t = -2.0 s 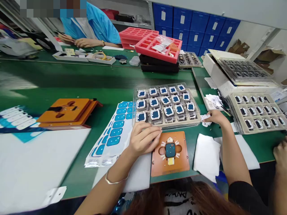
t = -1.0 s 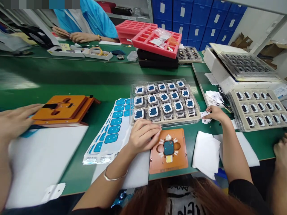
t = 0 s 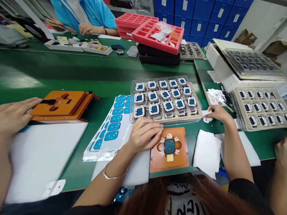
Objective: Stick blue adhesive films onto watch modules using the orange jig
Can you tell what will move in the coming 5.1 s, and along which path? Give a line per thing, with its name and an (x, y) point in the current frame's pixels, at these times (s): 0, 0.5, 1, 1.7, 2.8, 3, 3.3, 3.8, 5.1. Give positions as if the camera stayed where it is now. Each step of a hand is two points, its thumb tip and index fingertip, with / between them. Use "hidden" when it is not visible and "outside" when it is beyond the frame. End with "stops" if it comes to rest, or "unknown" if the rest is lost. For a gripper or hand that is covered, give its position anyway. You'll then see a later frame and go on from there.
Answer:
bunch of white backing paper scraps: (207, 115) (207, 115) (218, 109) (208, 112) (231, 104) (214, 112) (208, 114) (208, 115) (239, 115)
right hand: (204, 117)/(208, 112) (202, 117)/(206, 113) (214, 121)/(217, 115) (204, 113)/(206, 110) (226, 105)/(230, 102) (209, 113)/(210, 107) (207, 115)/(207, 109) (204, 113)/(207, 110) (248, 106)/(242, 106)

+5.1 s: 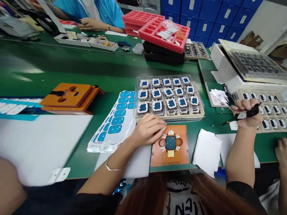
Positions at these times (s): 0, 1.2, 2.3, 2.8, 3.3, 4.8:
bunch of white backing paper scraps: (241, 115) outside outside (110, 197) hidden hidden
small black adhesive film piece: (253, 111) outside hidden outside outside (180, 124)
left hand: (164, 128)/(167, 129) outside/(122, 191) outside (112, 196)/(110, 186) unknown
right hand: (251, 107)/(245, 107) outside outside outside (175, 214)/outside (189, 125)/(179, 128)

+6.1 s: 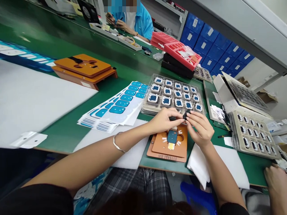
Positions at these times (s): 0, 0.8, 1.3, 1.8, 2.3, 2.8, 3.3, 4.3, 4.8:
small black adhesive film piece: (187, 115) (186, 116) (184, 118) (184, 119) (186, 121) (189, 119) (192, 119) (208, 112) (221, 120)
left hand: (184, 120)/(185, 122) (183, 122)/(184, 125) (184, 124)/(184, 127) (183, 123)/(182, 129) (184, 123)/(184, 127) (184, 123)/(186, 126) (186, 124)/(189, 123) (179, 154)/(181, 157) outside
right hand: (187, 121)/(184, 119) (187, 122)/(183, 121) (187, 122)/(182, 122) (186, 123)/(181, 122) (189, 121)/(185, 122) (201, 114)/(199, 115) (191, 120)/(189, 120) (212, 113)/(210, 115) (220, 120)/(206, 120)

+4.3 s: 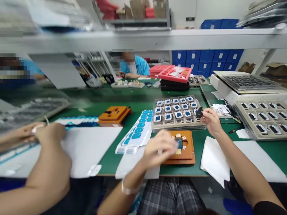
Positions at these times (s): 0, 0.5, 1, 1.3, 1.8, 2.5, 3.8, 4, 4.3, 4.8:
small black adhesive film piece: (199, 112) (209, 116) (232, 109) (227, 111) (220, 117) (204, 77) (165, 111) (166, 112) (165, 111) (164, 114)
white wiping cloth: (215, 159) (215, 159) (215, 159) (215, 159) (221, 156) (212, 159) stops
left hand: (177, 153)/(178, 156) outside outside (203, 188)/(209, 175) (248, 201)/(235, 164) (196, 136)/(197, 143) (167, 109)/(162, 103) (168, 111)/(164, 105) (169, 110)/(165, 106) (167, 109)/(162, 109)
right hand: (202, 112)/(203, 115) (206, 116)/(199, 120) (235, 106)/(227, 111) (228, 110)/(221, 114) (221, 116)/(217, 119) (207, 76)/(218, 66) (172, 111)/(171, 108) (170, 112)/(172, 110) (168, 113)/(172, 114) (170, 115)/(168, 115)

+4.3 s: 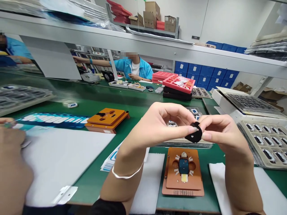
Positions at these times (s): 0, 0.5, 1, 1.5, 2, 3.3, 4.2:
small black adhesive film piece: (194, 133) (197, 138) (196, 139) (193, 135) (190, 128) (199, 132) (196, 133)
left hand: (203, 134)/(195, 127) (205, 135)/(193, 131) (203, 135)/(194, 132) (197, 132)/(196, 132) (200, 117)/(190, 129) (208, 124)/(197, 131) (206, 122)/(198, 127)
right hand: (199, 136)/(199, 137) (205, 142)/(200, 140) (202, 144)/(198, 139) (192, 138)/(195, 140) (189, 132)/(195, 139) (199, 142)/(203, 139) (197, 143)/(199, 139)

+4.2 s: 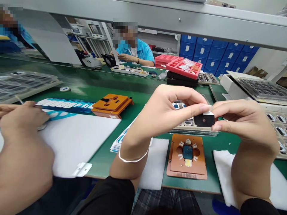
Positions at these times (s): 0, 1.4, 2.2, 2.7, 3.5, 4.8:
small black adhesive film piece: (204, 119) (207, 101) (203, 96) (204, 93) (201, 96) hidden
left hand: (221, 106)/(207, 113) (219, 93)/(208, 101) (218, 89)/(206, 97) (212, 86)/(206, 100) (216, 93)/(201, 99) unknown
right hand: (205, 131)/(208, 127) (197, 109)/(202, 112) (194, 103)/(199, 102) (204, 93)/(206, 100) (199, 98)/(202, 103) unknown

